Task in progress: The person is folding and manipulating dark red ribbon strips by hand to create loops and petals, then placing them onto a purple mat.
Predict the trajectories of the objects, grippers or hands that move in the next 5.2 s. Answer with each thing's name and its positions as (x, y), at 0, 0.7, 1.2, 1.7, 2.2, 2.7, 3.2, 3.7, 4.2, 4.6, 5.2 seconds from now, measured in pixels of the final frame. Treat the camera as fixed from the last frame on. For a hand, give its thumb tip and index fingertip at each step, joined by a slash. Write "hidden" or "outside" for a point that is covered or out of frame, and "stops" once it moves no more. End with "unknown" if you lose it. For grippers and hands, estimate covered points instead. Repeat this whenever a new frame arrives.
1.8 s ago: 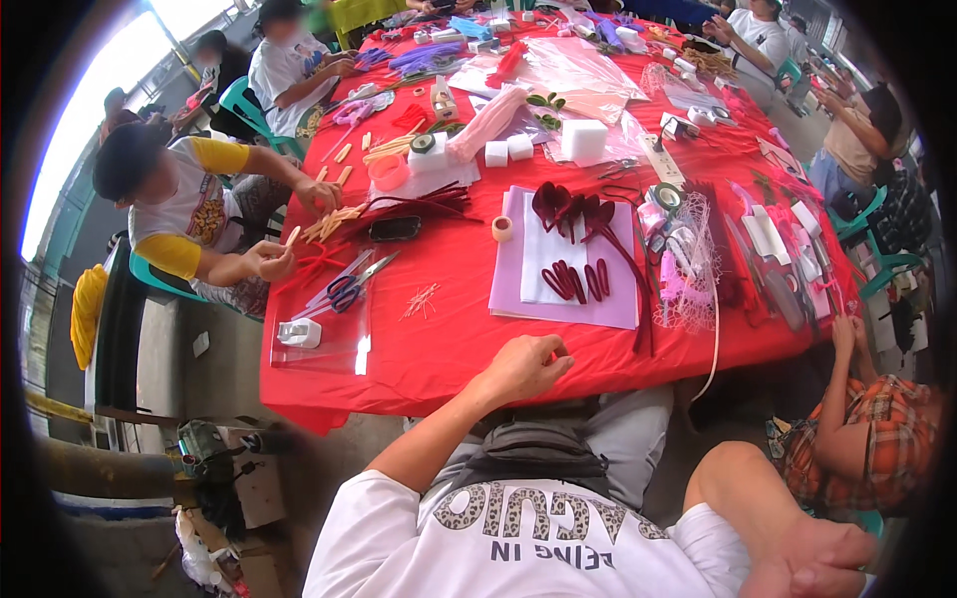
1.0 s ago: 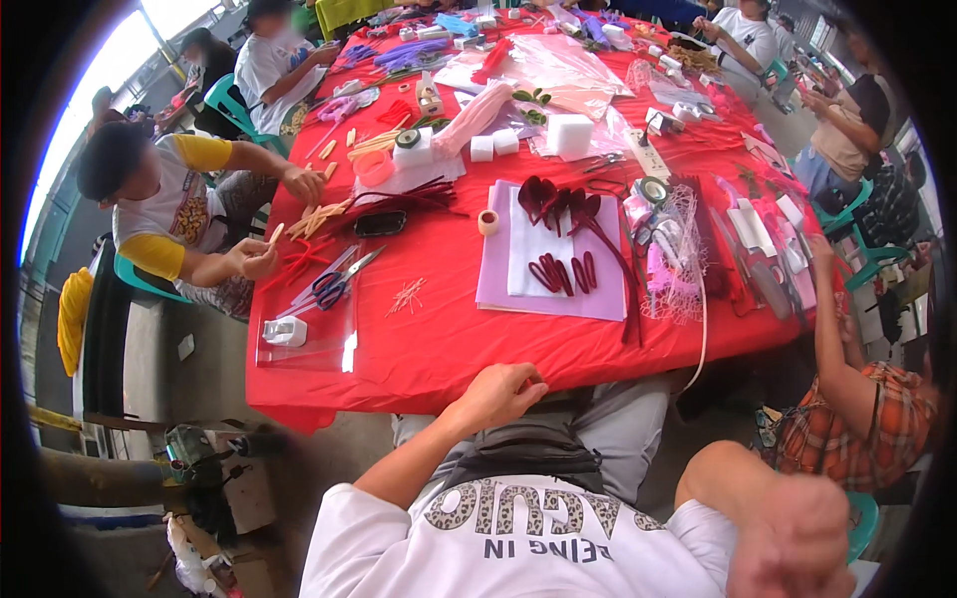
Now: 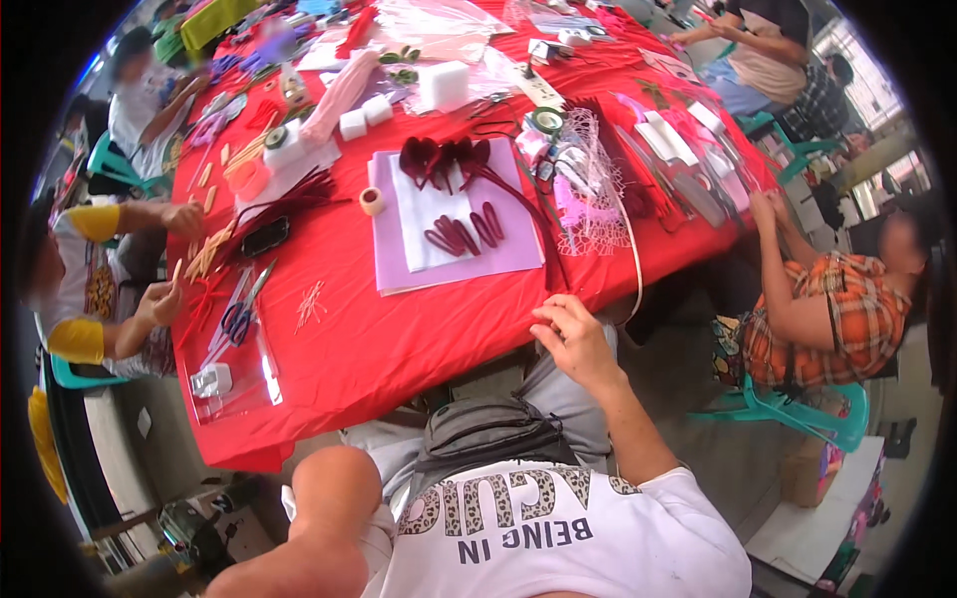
right hand: (538, 327)/(543, 314) (621, 225)/(624, 221) (638, 207)/(641, 206) (621, 198)/(625, 194) (611, 208)/(615, 204) (604, 228)/(608, 223) (591, 264)/(595, 259) (549, 279)/(555, 275) (519, 208)/(526, 205) (511, 198)/(517, 195) (511, 196)/(515, 194)

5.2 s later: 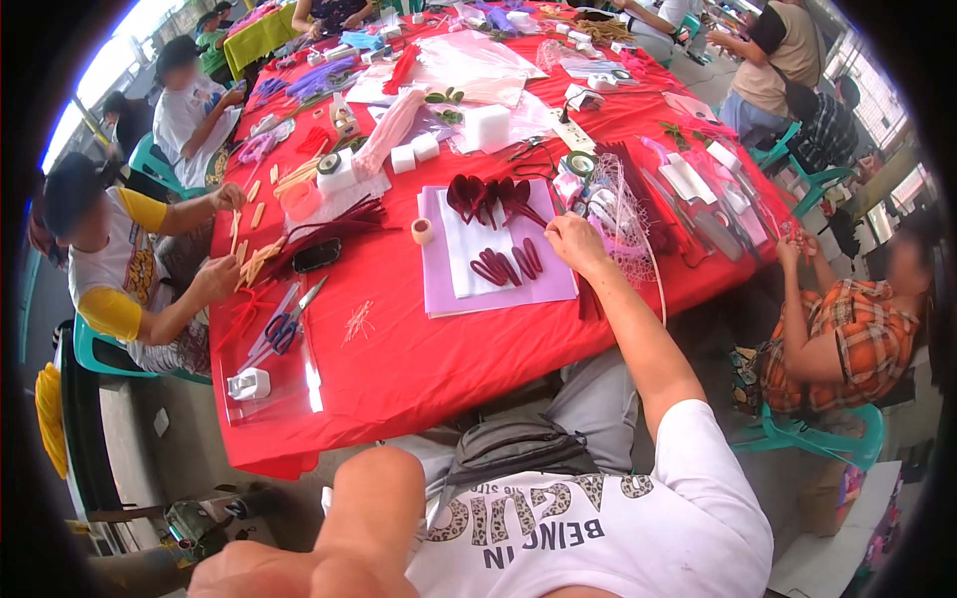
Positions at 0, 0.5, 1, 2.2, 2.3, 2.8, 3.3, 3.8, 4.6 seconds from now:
dark red pipe cleaner: (541, 223) (541, 223) (541, 223) (542, 226) (546, 227) (549, 217) (573, 204) (584, 238) (546, 286)
dark red pipe cleaner: hidden hidden hidden hidden hidden hidden (579, 198) (586, 229) (550, 250)
right hand: (550, 234)/(554, 232) (557, 228)/(561, 226) (560, 230)/(566, 226) (552, 230)/(560, 220) (552, 229)/(561, 220) (554, 212)/(559, 208) (578, 199)/(582, 192) (579, 210)/(575, 205) (552, 265)/(548, 265)

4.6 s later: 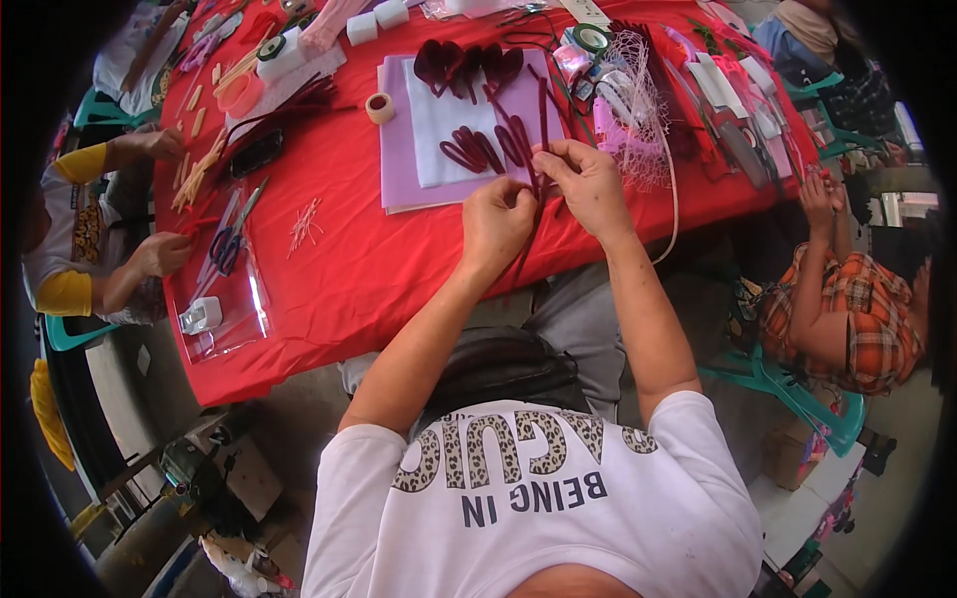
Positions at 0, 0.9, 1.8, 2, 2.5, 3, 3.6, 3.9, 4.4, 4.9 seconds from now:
dark red pipe cleaner: (535, 182) (540, 206) (541, 211) (535, 208) (611, 179) (519, 295) (519, 324) stops
dark red pipe cleaner: (544, 135) (590, 99) (580, 107) (579, 121) (600, 152) stops
left hand: (523, 188)/(525, 190) (542, 216)/(530, 216) (541, 213)/(532, 209) (535, 212)/(528, 208) (538, 271)/(533, 261) (422, 238)/(443, 222) (456, 240)/(466, 240) (457, 243)/(469, 235) (462, 245)/(473, 238) (467, 244)/(476, 240)
right hand: (544, 153)/(539, 151) (596, 101)/(599, 92) (591, 109)/(584, 102) (585, 113)/(584, 104) (600, 176)/(583, 177) (559, 246)/(537, 243) (521, 282)/(511, 288) (521, 288)/(511, 293) (522, 294)/(513, 298) (520, 299)/(515, 301)

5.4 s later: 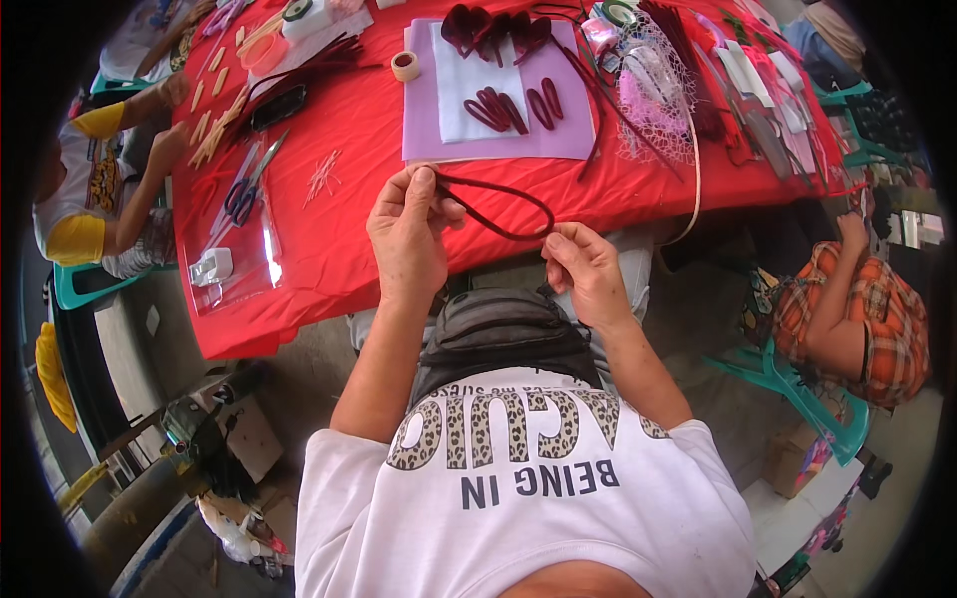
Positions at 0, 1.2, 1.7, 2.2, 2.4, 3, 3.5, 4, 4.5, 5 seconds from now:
dark red pipe cleaner: (516, 214) (526, 212) (527, 216) (531, 208) (532, 209) (526, 212) (526, 213) (510, 231) (509, 233) (518, 244)
left hand: (421, 173)/(431, 171) (524, 222)/(526, 206) (527, 224)/(529, 232) (526, 214)/(525, 210) (530, 217)/(529, 218) (489, 192)/(513, 206) (484, 219)/(492, 224) (466, 231)/(473, 233) (466, 236)/(468, 233) (511, 248)/(513, 245)
right hand: (555, 235)/(546, 239) (539, 215)/(539, 215) (544, 216)/(540, 219) (546, 208)/(543, 207) (548, 208)/(545, 207) (577, 189)/(577, 190) (577, 194)/(580, 194) (555, 224)/(560, 229) (557, 232)/(561, 238) (528, 246)/(530, 245)

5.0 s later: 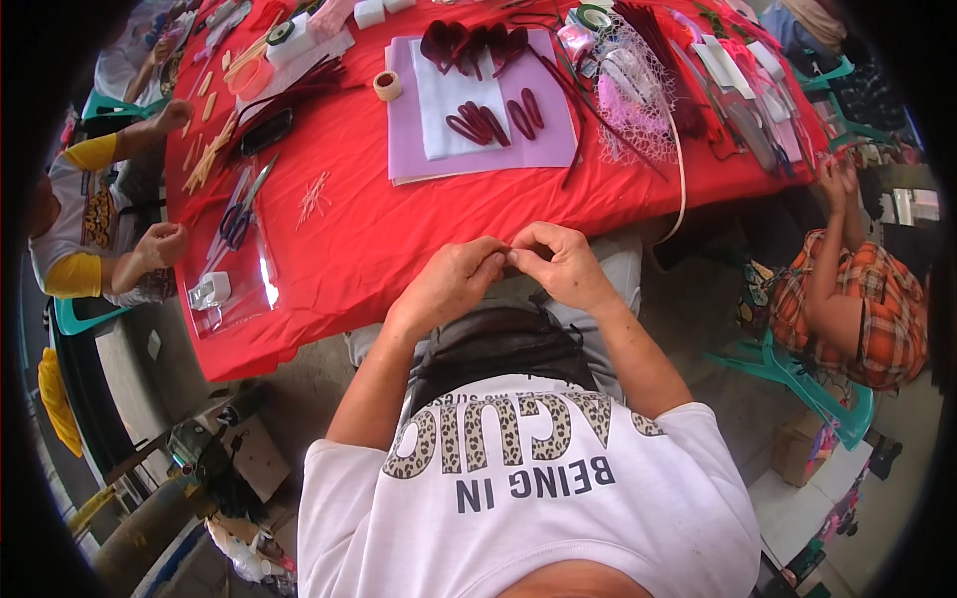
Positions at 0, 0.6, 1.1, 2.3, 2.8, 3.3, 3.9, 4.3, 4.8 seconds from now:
dark red pipe cleaner: (507, 254) (484, 248) (474, 250) (472, 248) (478, 214) (486, 183) (455, 181) stops
dark red pipe cleaner: (604, 123) (586, 105) (597, 97) (601, 76) (568, 63) (580, 89) stops
left hand: (499, 259)/(502, 255) (483, 254)/(482, 258) (474, 256)/(475, 262) (475, 255)/(478, 257) (483, 224)/(481, 220) (491, 195)/(485, 189) (449, 129)/(450, 111) (452, 105)/(453, 106) (445, 136)/(452, 144)
right hand: (516, 256)/(518, 255) (580, 129)/(592, 128) (598, 115)/(604, 112) (598, 82)/(607, 78) (568, 69)/(575, 67) (503, 135)/(511, 134) (489, 133)/(498, 134) (500, 124)/(505, 128) (499, 153)/(505, 155)

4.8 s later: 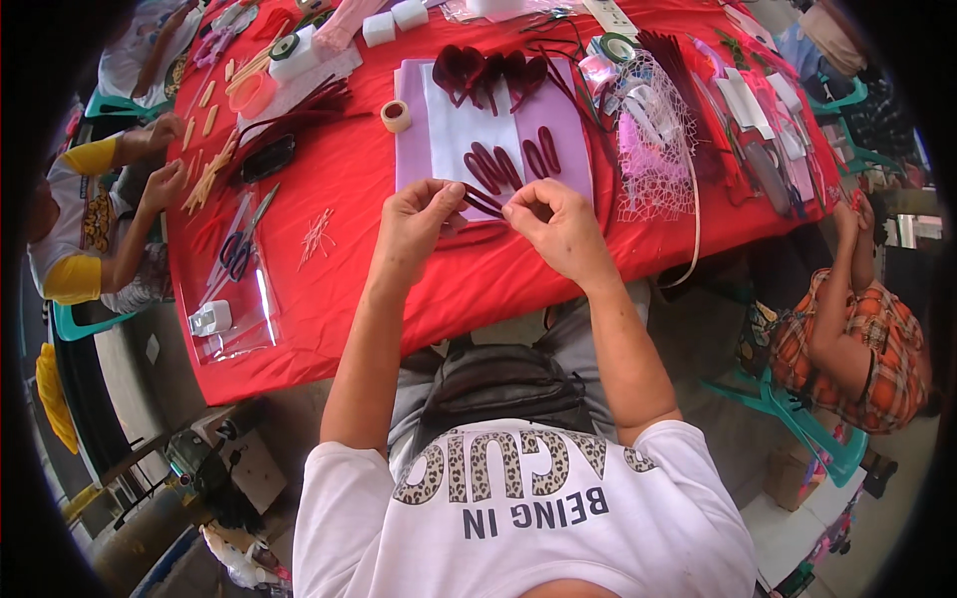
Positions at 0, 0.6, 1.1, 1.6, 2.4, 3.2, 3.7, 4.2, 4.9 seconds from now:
small dark red pipe cleaner loop: (481, 202) (492, 239) (505, 255) (503, 250) (520, 224) (532, 193) (500, 217) (512, 233) (502, 247)
small dark red pipe cleaner loop: (480, 172) (480, 172) (480, 172) (480, 172) (480, 172) (479, 181) (440, 183) (483, 215) (465, 221)
left hand: (455, 185)/(461, 192) (490, 249)/(493, 244) (499, 262)/(498, 248) (489, 250)/(487, 247) (449, 178)/(450, 181) (467, 191)/(466, 182) (466, 200)/(464, 192) (486, 231)/(486, 221) (473, 236)/(478, 231)
right hand: (512, 206)/(517, 207) (514, 237)/(516, 226) (518, 245)/(518, 236) (521, 247)/(520, 244) (541, 238)/(538, 241) (551, 217)/(549, 216) (523, 234)/(521, 238) (529, 244)/(525, 248) (518, 254)/(517, 258)

